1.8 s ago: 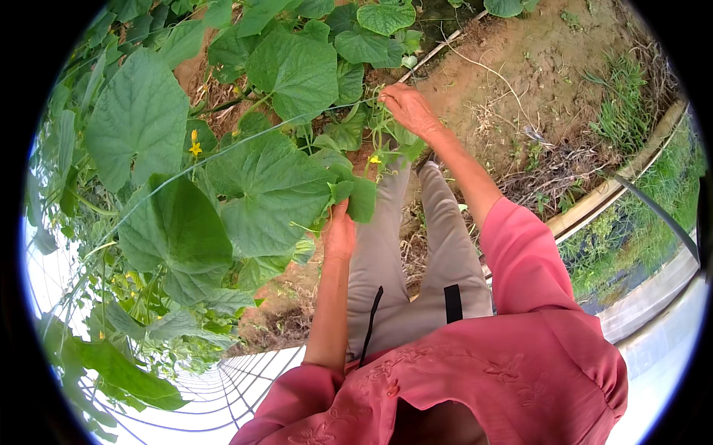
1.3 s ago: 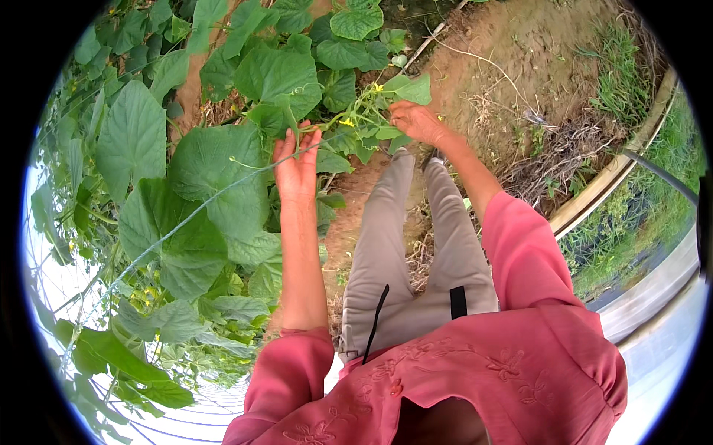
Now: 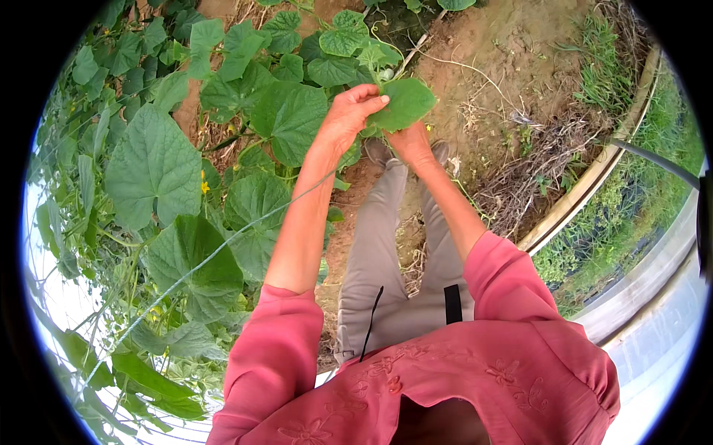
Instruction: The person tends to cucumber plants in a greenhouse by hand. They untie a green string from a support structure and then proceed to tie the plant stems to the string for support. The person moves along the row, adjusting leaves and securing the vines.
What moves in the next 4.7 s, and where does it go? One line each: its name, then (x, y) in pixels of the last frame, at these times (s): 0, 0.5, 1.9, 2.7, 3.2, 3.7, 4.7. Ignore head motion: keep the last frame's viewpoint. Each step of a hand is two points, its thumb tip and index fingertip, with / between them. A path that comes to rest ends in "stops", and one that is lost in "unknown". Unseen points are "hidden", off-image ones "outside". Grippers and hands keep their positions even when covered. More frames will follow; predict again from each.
cucumber vine with small leaves and yellow flowers: (388, 113) (349, 175) (348, 186) (380, 176) (364, 177) (353, 181) (392, 130)
thin green support string: (228, 240) (210, 270) (217, 257) (211, 240) (204, 187) (216, 247) (225, 262)
left hand: (383, 94)/(384, 93) (320, 193)/(324, 190) (324, 209)/(327, 211) (407, 216)/(399, 215) (382, 215)/(383, 203) (323, 196)/(322, 206) (351, 120)/(361, 109)
right hand: (382, 123)/(386, 109) (375, 203)/(366, 183) (379, 174)/(380, 170) (342, 160)/(344, 159) (389, 119)/(389, 116) (394, 164)/(387, 160) (407, 116)/(400, 119)

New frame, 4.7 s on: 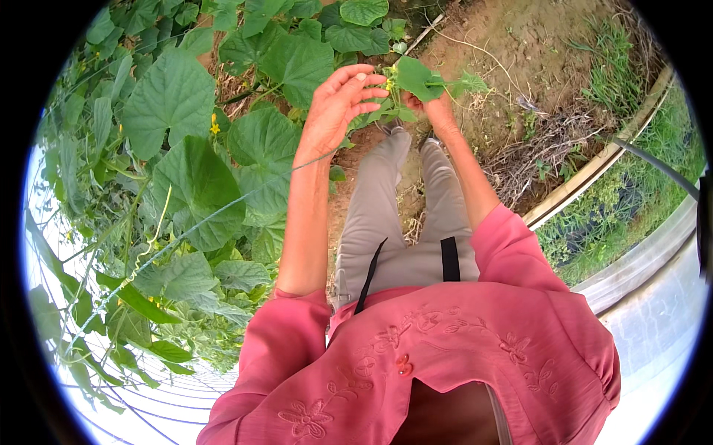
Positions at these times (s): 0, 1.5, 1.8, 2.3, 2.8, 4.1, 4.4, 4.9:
cucumber vine with small leaves and yellow flowers: (399, 91) (347, 136) (344, 136) (349, 129) (364, 105) (344, 114) (342, 108) (330, 80)
thin green support string: (228, 206) (215, 177) (222, 197) (211, 155) (222, 203) (199, 169) (185, 167) (169, 130)
left hand: (363, 75)/(373, 69) (341, 158)/(337, 152) (336, 157)/(333, 149) (341, 148)/(338, 142) (353, 123)/(355, 113) (316, 140)/(321, 131) (306, 119)/(313, 113) (279, 81)/(296, 82)
right hand: (414, 82)/(407, 84) (354, 129)/(342, 119) (350, 134)/(335, 122) (355, 116)/(356, 113) (365, 120)/(369, 106) (341, 138)/(348, 136) (326, 151)/(338, 158) (475, 155)/(477, 164)

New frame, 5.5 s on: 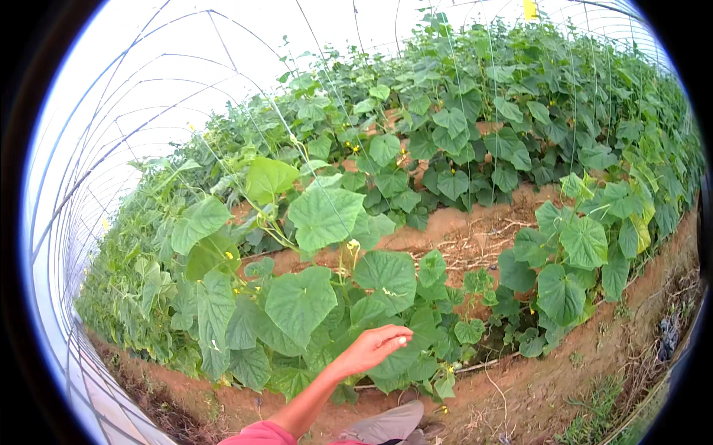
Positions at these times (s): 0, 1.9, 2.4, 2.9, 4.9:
thin green support string: (340, 239) hidden hidden (320, 180) (320, 180)
long cucumber vine with broad leaves: (574, 250) (574, 250) (574, 250) (574, 250) (563, 262)
right hand: outside (531, 335)/(525, 329) (487, 252)/(479, 249) (493, 405)/(492, 401) (577, 260)/(575, 256)

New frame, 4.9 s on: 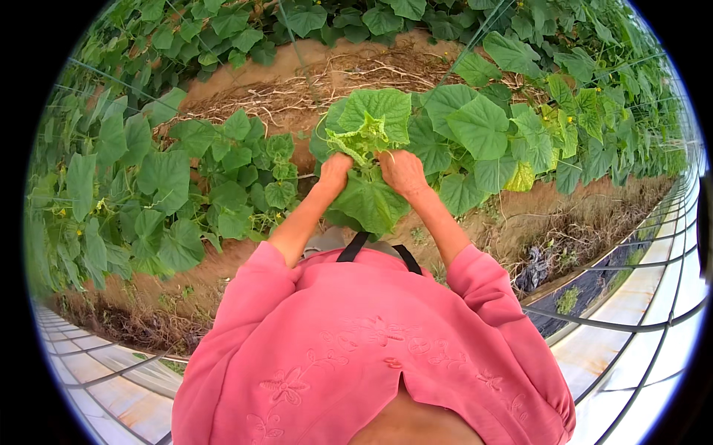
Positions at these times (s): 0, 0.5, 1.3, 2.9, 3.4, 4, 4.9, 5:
long cucumber vine with broad leaves: (368, 156) (362, 149) (371, 153) (385, 173) (394, 170) (404, 173) (404, 186) (404, 189)
green support string with clinging tendril: (295, 50) (295, 50) (339, 45) (396, 69) (349, 130) stops
left hand: (341, 170)/(347, 165) (350, 172)/(348, 169) (357, 156)/(358, 148) (373, 204)/(373, 172) (342, 196)/(346, 193) (363, 186)/(373, 175) (359, 176)/(361, 176) (359, 177)/(361, 177)
right hand: (380, 166)/(384, 156) (363, 154)/(371, 156) (373, 159)/(379, 161) (381, 184)/(382, 175) (398, 181)/(401, 181) (417, 187)/(420, 189) (426, 197)/(424, 197) (426, 203)/(424, 201)

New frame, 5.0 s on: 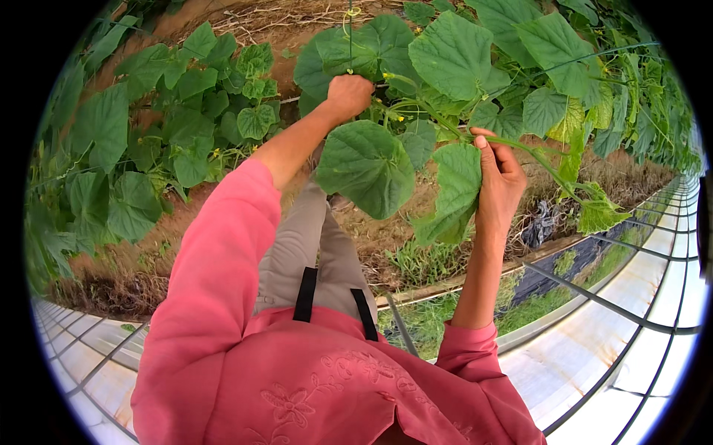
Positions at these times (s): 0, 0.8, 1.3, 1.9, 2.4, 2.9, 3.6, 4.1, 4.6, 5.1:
long cucumber vine with broad leaves: (435, 113) (431, 107) (435, 111) (428, 127) (297, 107) (303, 133) (293, 127) (298, 117) (291, 116) (284, 119)
green support string with clinging tendril: (351, 36) (347, 51) (317, 52) (321, 10) (321, 10) (393, 19) (390, 38) (410, 53) (434, 70) (453, 86)
left hand: (363, 95)/(365, 96) (360, 113)/(366, 103) (359, 111)/(362, 100) (393, 118)/(389, 111) (343, 87)/(345, 102) (349, 118)/(345, 130) (341, 116)/(337, 127) (331, 108)/(333, 121) (323, 105)/(326, 119) (320, 108)/(323, 120)
right hand: (482, 138)/(477, 134) (509, 142)/(501, 135) (512, 152)/(506, 144) (454, 140)/(454, 130) (415, 148)/(416, 139) (365, 143)/(366, 135) (366, 131)/(364, 124) (372, 139)/(369, 135) (377, 136)/(377, 131) (386, 134)/(384, 126)

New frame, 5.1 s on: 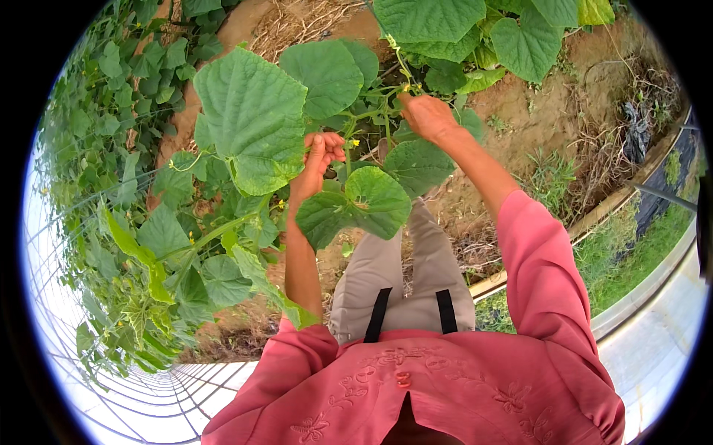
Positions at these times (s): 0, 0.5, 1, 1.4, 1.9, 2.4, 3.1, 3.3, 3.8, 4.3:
long cucumber vine with broad leaves: (292, 167) (304, 175) (327, 191) (321, 197) (357, 204) (468, 211) (531, 159) (534, 130) (503, 50) (450, 56)
green support string with clinging tendril: (390, 39) outside outside outside outside outside (352, 24) (353, 39) (196, 142) (196, 142)
left hand: (318, 137)/(331, 145) (329, 145)/(343, 148) (349, 156)/(356, 152) (361, 163)/(367, 156) (381, 173)/(385, 164) (385, 150)/(394, 145) (404, 72)/(404, 80) (401, 86)/(398, 90) (441, 120)/(448, 100) (470, 119)/(468, 91)
right hand: (414, 114)/(407, 108) (439, 150)/(430, 143) (382, 175)/(378, 168) (359, 201)/(352, 185) (368, 192)/(370, 179) (465, 211)/(467, 192) (584, 184)/(580, 179) (593, 142)/(589, 140) (541, 23)/(539, 27) (473, 41)/(466, 37)

